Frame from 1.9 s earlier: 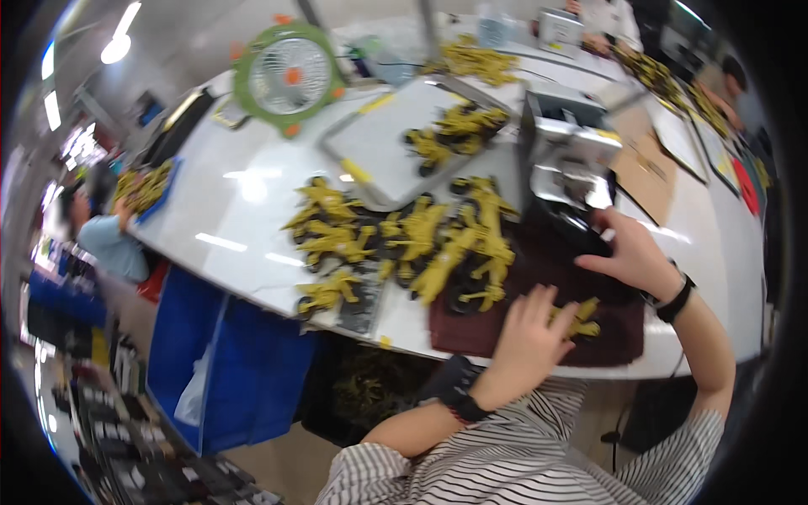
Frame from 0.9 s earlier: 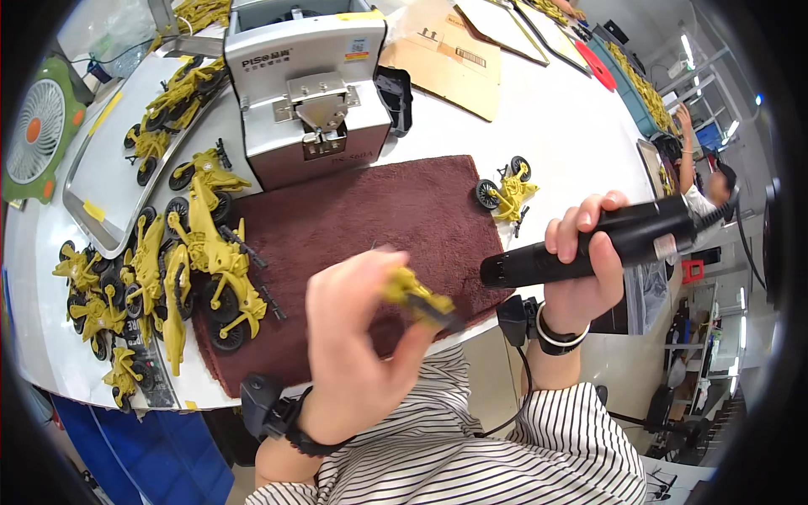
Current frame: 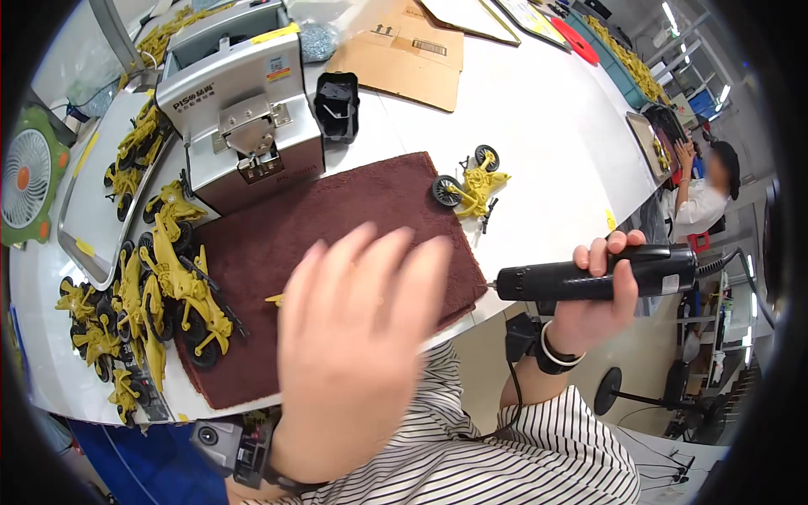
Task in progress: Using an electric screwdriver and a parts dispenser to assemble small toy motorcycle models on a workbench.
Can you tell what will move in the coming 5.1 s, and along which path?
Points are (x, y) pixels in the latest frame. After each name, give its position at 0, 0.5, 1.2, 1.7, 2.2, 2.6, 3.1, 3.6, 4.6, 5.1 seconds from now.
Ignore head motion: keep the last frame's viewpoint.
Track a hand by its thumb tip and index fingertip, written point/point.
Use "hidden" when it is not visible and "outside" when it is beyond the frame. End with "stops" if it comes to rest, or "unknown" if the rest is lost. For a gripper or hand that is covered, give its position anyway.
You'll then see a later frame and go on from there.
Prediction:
black electric screwdriver: (596, 275) (612, 313) (594, 309) (593, 310) (563, 279) (493, 291) (434, 370) (361, 387) (396, 369) (438, 373)
yellow toy motorcycle: (280, 300) (280, 300) (280, 300) (340, 348) (340, 336) (338, 336) (332, 338) (325, 342) stops
yellow toy motorcycle: (476, 189) (466, 189) (300, 236) (320, 289) (322, 276) (328, 274) (329, 277) (326, 274) (324, 272) (323, 267)
left hand: (395, 309)/(418, 253) (436, 173)/(454, 158) (332, 269)/(272, 207) (385, 357)/(336, 275) (390, 355)/(330, 272) (362, 359)/(324, 285) (363, 352)/(330, 284) (364, 356)/(329, 280) (359, 362)/(328, 282) (355, 352)/(325, 276)
right hand: (618, 267)/(631, 231) (640, 309)/(655, 276) (634, 303)/(649, 269) (647, 311)/(659, 270) (630, 290)/(644, 231) (531, 345)/(576, 251) (451, 461)/(520, 414) (365, 485)/(355, 482) (411, 484)/(431, 453) (456, 504)/(539, 445)

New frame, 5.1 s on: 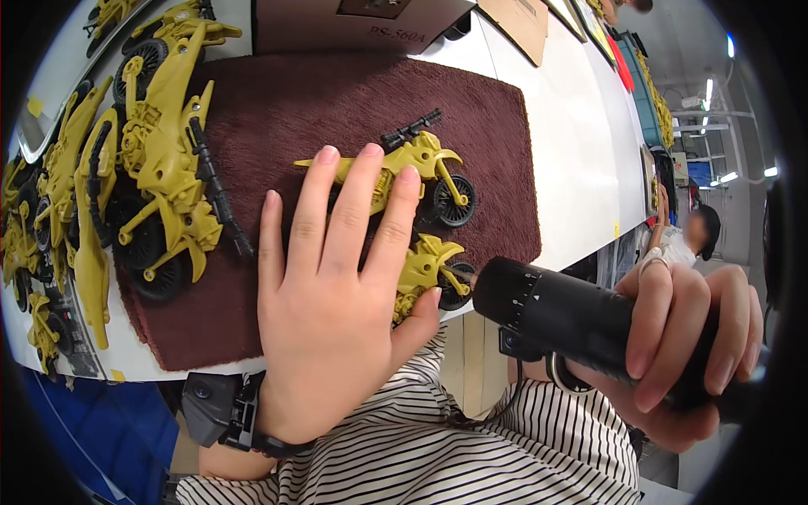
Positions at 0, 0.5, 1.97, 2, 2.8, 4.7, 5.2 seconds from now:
black electric screwdriver: (612, 331) (597, 305) (606, 295) (603, 296) (690, 149) (679, 72) (686, 98)
yellow toy motorcycle: (394, 170) (393, 174) (396, 172) (390, 173) (401, 179) (386, 190) (391, 197)
left hand: (401, 295)/(409, 181) (390, 292)/(407, 179) (408, 301)/(420, 183) (406, 301)/(418, 184) (413, 291)/(430, 190) (413, 294)/(428, 211) (412, 297)/(421, 219)
right hand: (675, 451)/(736, 367) (697, 398)/(736, 318) (684, 406)/(730, 324) (678, 411)/(726, 325) unknown

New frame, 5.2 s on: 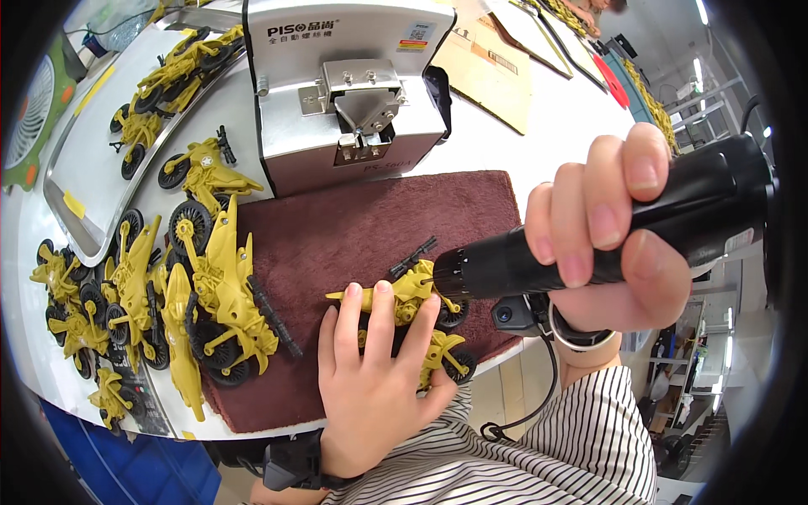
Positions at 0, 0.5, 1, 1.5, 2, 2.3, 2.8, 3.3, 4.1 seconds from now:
black electric screwdriver: (603, 227) (597, 176) (632, 198) (608, 228) (595, 207) (602, 221) (576, 235) (573, 246) (568, 244)
right hand: (633, 258)/(641, 165) (569, 310)/(584, 197) (555, 337)/(583, 236) (612, 258)/(603, 150) (740, 230)/(602, 49) (723, 273)/(644, 68) (676, 301)/(649, 129) (653, 295)/(629, 129) (695, 260)/(654, 121)

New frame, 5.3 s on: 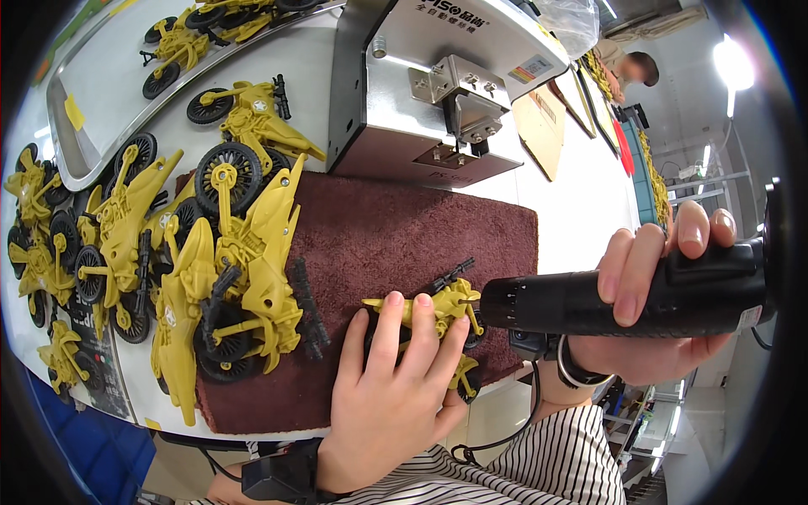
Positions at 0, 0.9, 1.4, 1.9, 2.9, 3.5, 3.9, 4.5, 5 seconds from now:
black electric screwdriver: (625, 298) (626, 299) (630, 306) (623, 297) (663, 354) (627, 343) (623, 354) (615, 356) (618, 358)
yellow toy motorcycle: (460, 374) (462, 373) (463, 373) (462, 372) (448, 373) (428, 380) (428, 392) (436, 387) (430, 370)
yellow toy motorcycle: (438, 308) (440, 305) (440, 306) (440, 305) (428, 305) (416, 321) (420, 370) (421, 367) (415, 312)
left hand: (443, 388)/(458, 332) (449, 385)/(457, 324) (445, 388)/(457, 332) (449, 386)/(456, 324) (438, 383)/(458, 323) (433, 398)/(424, 299) (431, 392)/(424, 385) (429, 386)/(419, 357) (424, 380)/(429, 260)
right hand: (730, 326)/(723, 212) (736, 356)/(739, 191) (738, 363)/(734, 202) (737, 321)/(710, 216) unknown

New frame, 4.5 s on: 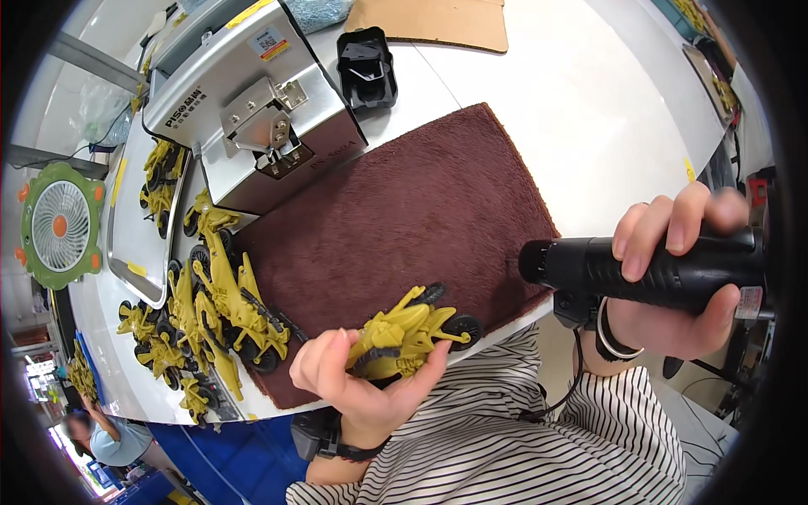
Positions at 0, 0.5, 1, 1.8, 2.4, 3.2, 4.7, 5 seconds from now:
black electric screwdriver: (644, 269) (650, 271) (659, 274) (638, 303) (609, 273) (625, 296) (633, 289) (629, 288)
yellow toy motorcycle: (414, 347) (414, 330) (395, 391) (382, 459) hidden hidden hidden hidden
yellow toy motorcycle: (389, 331) (374, 282) (388, 447) (384, 496) (307, 434) hidden hidden hidden
yellow toy motorcycle: (215, 341) (215, 341) (215, 341) (215, 341) (215, 341) (208, 402) (388, 343) (355, 323)
left hand: (437, 342)/(344, 329) (432, 337)/(351, 237) (396, 395)/(322, 381) (383, 444)/(350, 463) (315, 439)/(282, 430) (281, 404)/(271, 402) (375, 381)/(403, 371) (376, 378)/(345, 333)
right hand: (725, 317)/(715, 205) (725, 301)/(709, 200) (726, 304)/(714, 195) (721, 324)/(716, 211) (699, 256)/(670, 139) (689, 318)/(686, 182) (686, 288)/(698, 200) (691, 294)/(703, 204)

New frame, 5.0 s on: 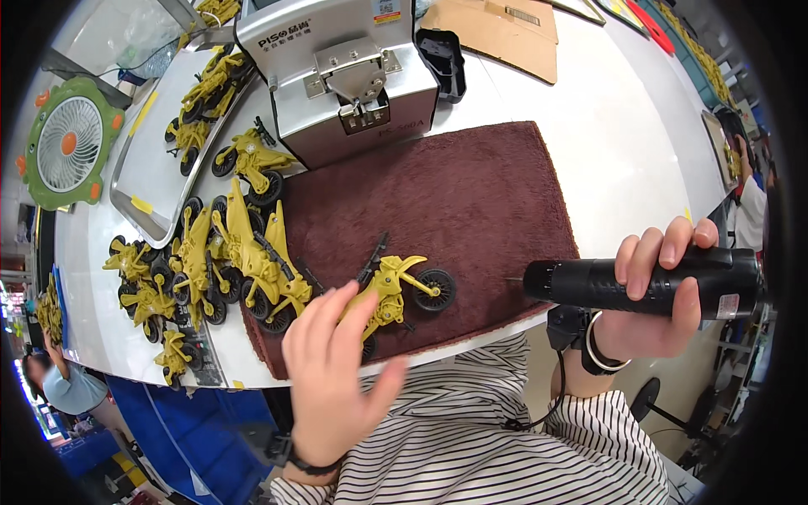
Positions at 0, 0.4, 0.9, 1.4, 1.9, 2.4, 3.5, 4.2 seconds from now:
black electric screwdriver: (641, 283) (631, 328) (589, 327) (571, 341) (548, 351) (539, 349) (621, 300) (627, 306)
yellow toy motorcycle: (385, 293) (444, 324) (448, 324) (446, 322) (445, 318) (454, 320) (360, 436) hidden
left hand: (390, 355)/(372, 301) (430, 364)/(432, 310) (433, 363)/(437, 315) (435, 360)/(438, 312) (439, 361)/(441, 313) (444, 360)/(443, 314) (372, 455)/(353, 453) (272, 391)/(246, 384)
right hand: (690, 288)/(702, 224) (718, 374)/(746, 293) (682, 389)/(719, 310) (646, 429)/(701, 362) (607, 452)/(704, 360) (589, 454)/(683, 360) (691, 307)/(706, 225) (676, 312)/(695, 240)

